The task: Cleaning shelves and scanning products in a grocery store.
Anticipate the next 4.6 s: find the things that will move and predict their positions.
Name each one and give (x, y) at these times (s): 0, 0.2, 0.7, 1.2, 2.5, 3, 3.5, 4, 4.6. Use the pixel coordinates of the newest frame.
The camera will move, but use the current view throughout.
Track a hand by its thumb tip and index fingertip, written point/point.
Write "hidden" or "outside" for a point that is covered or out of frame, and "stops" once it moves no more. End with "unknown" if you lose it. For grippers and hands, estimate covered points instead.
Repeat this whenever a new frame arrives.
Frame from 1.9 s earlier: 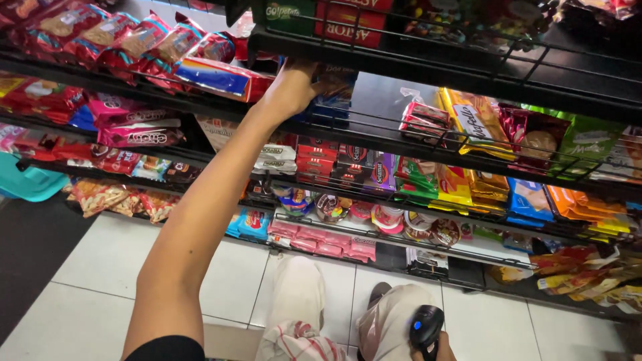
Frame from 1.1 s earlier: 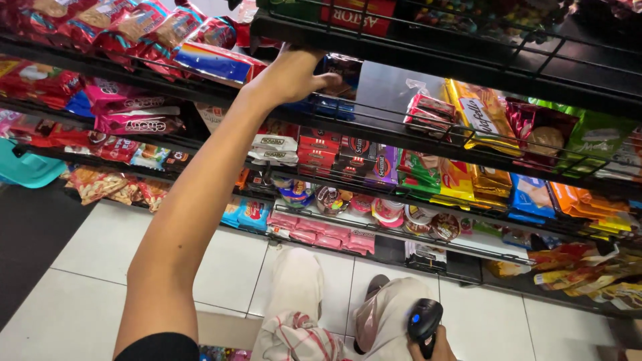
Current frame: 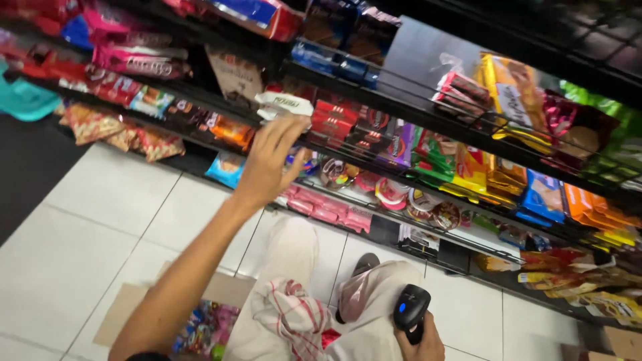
black barcode scanner: (411, 309) (400, 322) (386, 310) stops
white cloth with red stripes: (296, 316) (296, 316) (296, 316) (281, 308) (334, 322) (333, 306) (324, 283) (319, 287) (324, 286)
blue snack packet: hidden hidden (178, 327) (178, 330) (229, 254) (281, 262) (303, 266) (300, 271) (305, 280)
left hand: (301, 156)/(303, 122) (249, 228)/(249, 210) (201, 329)/(198, 329) (219, 327)/(217, 326) (230, 265)/(204, 257) (276, 269)/(268, 244) (309, 281)/(307, 253) (302, 290)/(307, 260) (305, 301)/(312, 269)
right hand: (399, 326)/(419, 309) (403, 350)/(414, 317) (398, 325)/(421, 293) (265, 357)/(258, 306) (333, 313)/(334, 290) (340, 293)/(348, 269) (327, 294)/(328, 256) (326, 301)/(324, 264) (327, 301)/(326, 264)

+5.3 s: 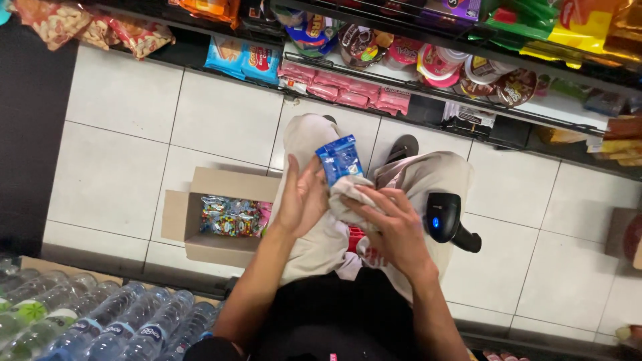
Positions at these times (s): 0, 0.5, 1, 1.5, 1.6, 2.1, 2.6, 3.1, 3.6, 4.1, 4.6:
white cloth with red stripes: (352, 204) (368, 197) (379, 190) (354, 214) (371, 208) (365, 231) (348, 248) (342, 189) (368, 188) (367, 201) (339, 228)
blue snack packet: (340, 162) (329, 162) (329, 174) (324, 168) (327, 176) (320, 174) (325, 180) (333, 208) (336, 190) (317, 185) (288, 167)
left hand: (291, 157)/(337, 150) (272, 147)/(321, 136) (273, 162)/(319, 146) (273, 156)/(313, 138) (278, 159)/(320, 146) (300, 164)/(318, 144) (322, 166)/(332, 147) (323, 175)/(349, 162) (313, 164)/(349, 152) (315, 168)/(330, 150) (274, 146)/(292, 136)
right hand: (367, 224)/(346, 197) (371, 223)/(357, 194) (379, 208)/(377, 174) (363, 241)/(351, 215) (379, 231)/(370, 204) (380, 248)/(366, 221) (367, 251)/(346, 226) (349, 216)/(344, 179) (376, 209)/(371, 170) (377, 216)/(369, 188) (348, 226)/(340, 201)

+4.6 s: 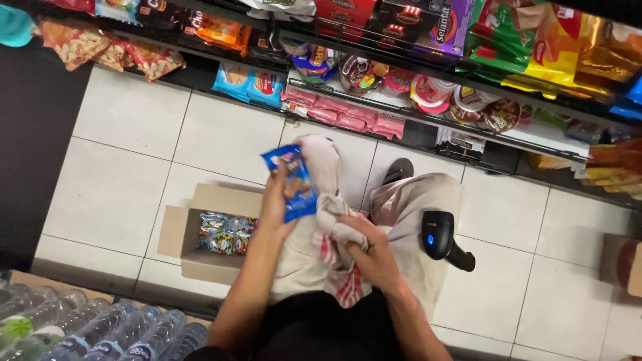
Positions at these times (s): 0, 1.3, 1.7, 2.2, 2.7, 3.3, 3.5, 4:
black barcode scanner: (440, 237) (380, 227) (348, 234) (346, 234) (343, 236) stops
white cloth with red stripes: (339, 241) (311, 257) stops
blue snack packet: (292, 183) (284, 172) (291, 176) stops
left hand: (281, 161)/(297, 154) (255, 155)/(298, 127) (264, 162)/(312, 134) (264, 163)/(311, 134) (264, 162)/(310, 134) stops
right hand: (347, 242)/(339, 217) (379, 251)/(377, 247) (349, 260)/(348, 262) (350, 259)/(351, 253) stops

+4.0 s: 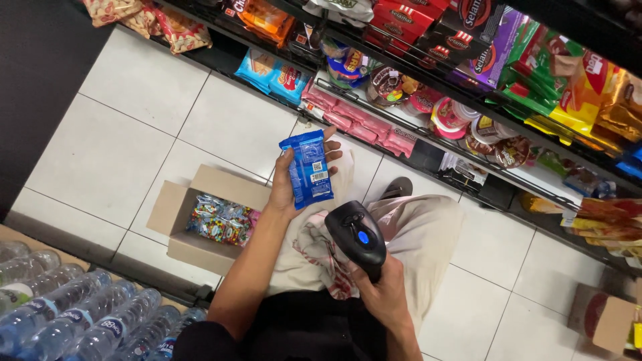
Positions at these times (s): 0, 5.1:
black barcode scanner: (356, 237) (441, 221)
blue snack packet: (308, 169) outside
left hand: (286, 149)/(329, 131) outside
right hand: (354, 262)/(355, 254) (427, 237)/(446, 231)

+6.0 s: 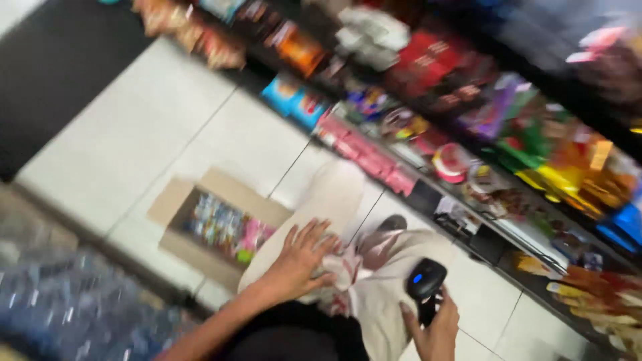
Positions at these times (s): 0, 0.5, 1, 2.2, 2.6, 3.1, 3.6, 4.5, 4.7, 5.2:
black barcode scanner: (425, 284) (445, 266) stops
white cloth with red stripes: (336, 276) (367, 277) (401, 265) outside outside outside outside outside outside outside
left hand: (335, 279)/(337, 236) (362, 278)/(368, 258) (395, 288)/(402, 251) outside outside outside outside outside outside outside
right hand: (403, 311)/(440, 287) (424, 288)/(466, 268) (389, 276)/(431, 243) outside outside outside outside outside outside outside

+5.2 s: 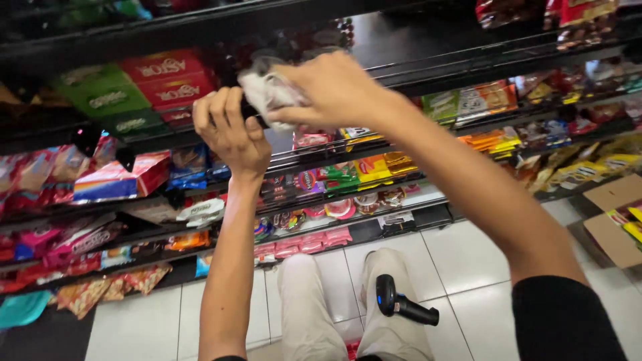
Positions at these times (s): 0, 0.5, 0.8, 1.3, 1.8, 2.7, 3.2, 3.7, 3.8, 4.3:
white cloth with red stripes: (270, 95) (314, 80) (272, 101) (408, 80) (404, 91) (340, 108) (335, 107) (343, 105) (355, 106) (346, 96)
left hand: (251, 112)/(236, 88) (248, 123)/(236, 89) (247, 132)/(221, 93) (252, 133)/(224, 94) (262, 119)/(249, 86) (262, 113)/(242, 85) (257, 108)/(242, 83) (257, 103)/(241, 78) (256, 102)/(239, 78) (254, 101)/(234, 77)
right hand: (277, 116)/(289, 91) (331, 107)/(320, 84) (273, 143)/(266, 134) (378, 116)/(402, 97) (375, 120)/(379, 83) (325, 149)/(335, 109) (324, 152)/(329, 107) (325, 149)/(342, 104) (336, 148)/(359, 108) (324, 146)/(341, 99)

